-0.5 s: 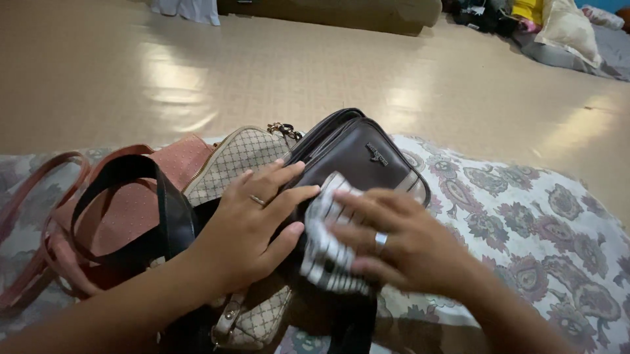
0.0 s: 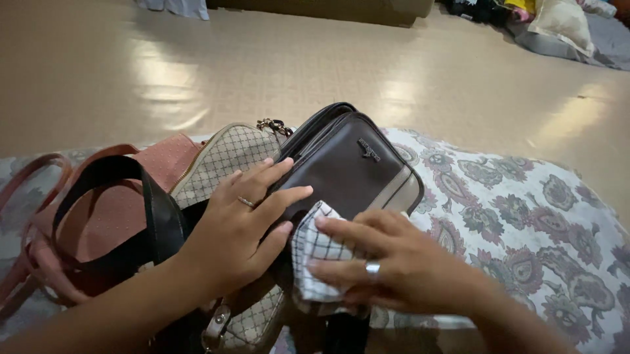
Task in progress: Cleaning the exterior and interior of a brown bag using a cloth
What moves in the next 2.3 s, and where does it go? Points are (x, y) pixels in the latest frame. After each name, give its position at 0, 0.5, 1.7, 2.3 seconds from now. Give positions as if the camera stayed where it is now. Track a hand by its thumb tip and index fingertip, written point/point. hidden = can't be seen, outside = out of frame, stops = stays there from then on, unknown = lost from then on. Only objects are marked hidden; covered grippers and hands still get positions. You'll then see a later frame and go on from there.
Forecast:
white checkered cloth: (323, 256) (339, 266) (347, 204) (345, 200)
right hand: (346, 293)/(317, 265) (370, 278)/(348, 292) (361, 239)/(340, 205) (353, 228)/(343, 190)

